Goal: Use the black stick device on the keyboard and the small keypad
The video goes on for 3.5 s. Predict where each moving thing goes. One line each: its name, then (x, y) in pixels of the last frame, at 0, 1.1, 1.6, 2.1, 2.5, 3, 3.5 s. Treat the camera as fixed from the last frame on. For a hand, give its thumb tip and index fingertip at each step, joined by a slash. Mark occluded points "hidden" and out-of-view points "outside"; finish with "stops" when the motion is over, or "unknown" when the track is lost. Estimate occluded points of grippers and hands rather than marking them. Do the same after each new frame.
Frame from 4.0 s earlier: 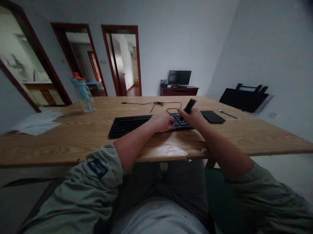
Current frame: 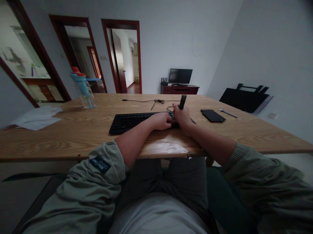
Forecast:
black stick-shaped tool: (182, 103) (195, 100) (197, 100) (198, 103) (201, 103) (199, 103) (191, 108)
left hand: (169, 125)/(175, 126) (156, 113)/(160, 114) (134, 110)/(136, 109) (130, 110)/(131, 110) stops
right hand: (174, 104)/(175, 111) (184, 99)/(187, 107) (186, 100)/(188, 106) (189, 100)/(187, 110) (191, 99)/(188, 108) (191, 99)/(187, 107) (185, 111)/(186, 110)

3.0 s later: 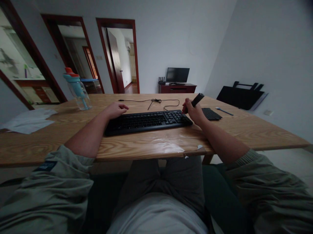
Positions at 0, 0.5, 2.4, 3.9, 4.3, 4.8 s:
black stick-shaped tool: (195, 101) (187, 107) (229, 117) (226, 116) (226, 115) (228, 115)
right hand: (187, 98)/(184, 106) (182, 111)/(183, 109) (225, 121)/(225, 119) (223, 121)/(223, 118) stops

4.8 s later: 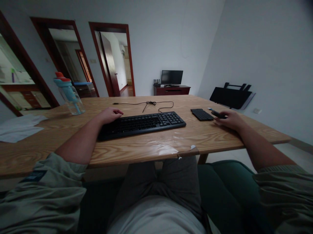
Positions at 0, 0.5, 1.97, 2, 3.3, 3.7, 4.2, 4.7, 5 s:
black stick-shaped tool: (219, 115) (200, 93) (175, 105) stops
left hand: (121, 116)/(123, 115) (122, 116)/(123, 116) (160, 123)/(161, 124) (160, 123)/(161, 124) (162, 124)/(161, 126) (161, 121)/(161, 123) (165, 124)/(163, 124) stops
right hand: (215, 119)/(214, 116) (192, 95)/(190, 101) (167, 109)/(171, 117) (167, 109)/(171, 116) (166, 113)/(169, 116) stops

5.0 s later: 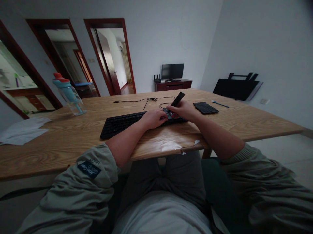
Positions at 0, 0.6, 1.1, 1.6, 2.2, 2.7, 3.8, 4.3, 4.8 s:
black stick-shaped tool: (177, 101) (176, 101) (175, 102) (174, 103) (176, 108) (178, 105) (171, 101) (170, 101) (168, 100)
left hand: (166, 119)/(167, 120) (166, 119)/(165, 121) (166, 120)/(166, 122) (165, 121)/(167, 122) (165, 121)/(168, 123) (165, 121)/(167, 122) (158, 122)/(163, 123) (161, 124)/(165, 124) (162, 125)/(164, 124)
right hand: (167, 107)/(169, 110) (166, 108)/(169, 111) (166, 109)/(169, 112) (166, 111)/(168, 114) (166, 117)/(168, 116) (168, 115)/(170, 115) (164, 108)/(166, 110) (162, 106)/(163, 109) (162, 104)/(163, 108)

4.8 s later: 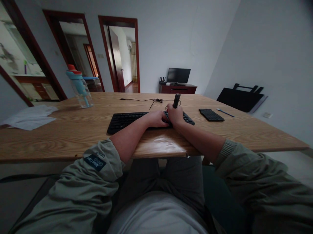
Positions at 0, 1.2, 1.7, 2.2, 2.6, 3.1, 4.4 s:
black stick-shaped tool: (176, 103) (170, 102) (189, 100) (190, 99) (191, 99) (199, 125) (208, 124)
left hand: (168, 126)/(169, 126) (168, 126)/(170, 124) (169, 126)/(168, 125) (173, 118)/(173, 117) (171, 119)/(171, 119) (133, 102)/(133, 101) (121, 107)/(120, 107)
right hand: (169, 106)/(170, 109) (165, 105)/(167, 110) (178, 103)/(179, 105) (178, 99)/(179, 102) (179, 96)/(179, 101) (194, 129)/(191, 125) (205, 129)/(204, 126)

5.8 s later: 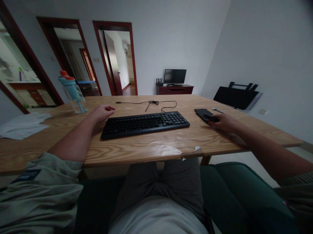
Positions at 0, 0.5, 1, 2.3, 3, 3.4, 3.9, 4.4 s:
black stick-shaped tool: (211, 118) (211, 118) (212, 95) (215, 120) (221, 110) (177, 100) (176, 105) (176, 106)
left hand: (115, 112)/(115, 112) (115, 112)/(115, 112) (116, 112)/(115, 112) (117, 112)/(116, 112) (119, 112)/(118, 112) (150, 111)/(151, 111) (160, 119)/(163, 119) (161, 122)/(165, 122)
right hand: (207, 122)/(208, 122) (206, 122)/(208, 121) (211, 103)/(208, 103) (210, 125)/(209, 123) (212, 114)/(208, 113) (171, 98)/(173, 106) (170, 103)/(171, 109) (171, 102)/(171, 109)

